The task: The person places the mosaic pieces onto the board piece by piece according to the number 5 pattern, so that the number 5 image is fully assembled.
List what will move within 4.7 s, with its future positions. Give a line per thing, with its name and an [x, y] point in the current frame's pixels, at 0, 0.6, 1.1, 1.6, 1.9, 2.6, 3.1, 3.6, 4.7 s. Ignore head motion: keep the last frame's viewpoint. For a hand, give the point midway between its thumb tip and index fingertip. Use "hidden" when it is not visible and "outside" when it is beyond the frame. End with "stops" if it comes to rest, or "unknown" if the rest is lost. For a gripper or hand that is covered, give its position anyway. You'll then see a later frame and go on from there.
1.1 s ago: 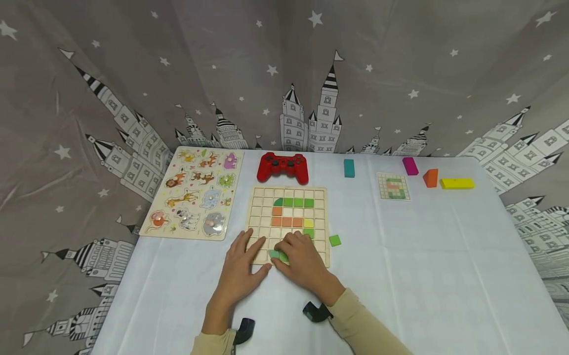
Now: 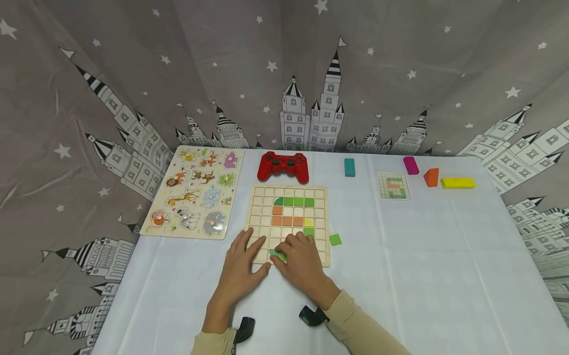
green square mosaic piece: [335, 240] [335, 240] [335, 240] [335, 240] [336, 240] [316, 236] [281, 242] [275, 242] [275, 243]
right hand: [263, 253] [272, 247] [327, 231] [326, 238] [327, 240] [306, 238] [272, 243] [266, 244] [265, 242]

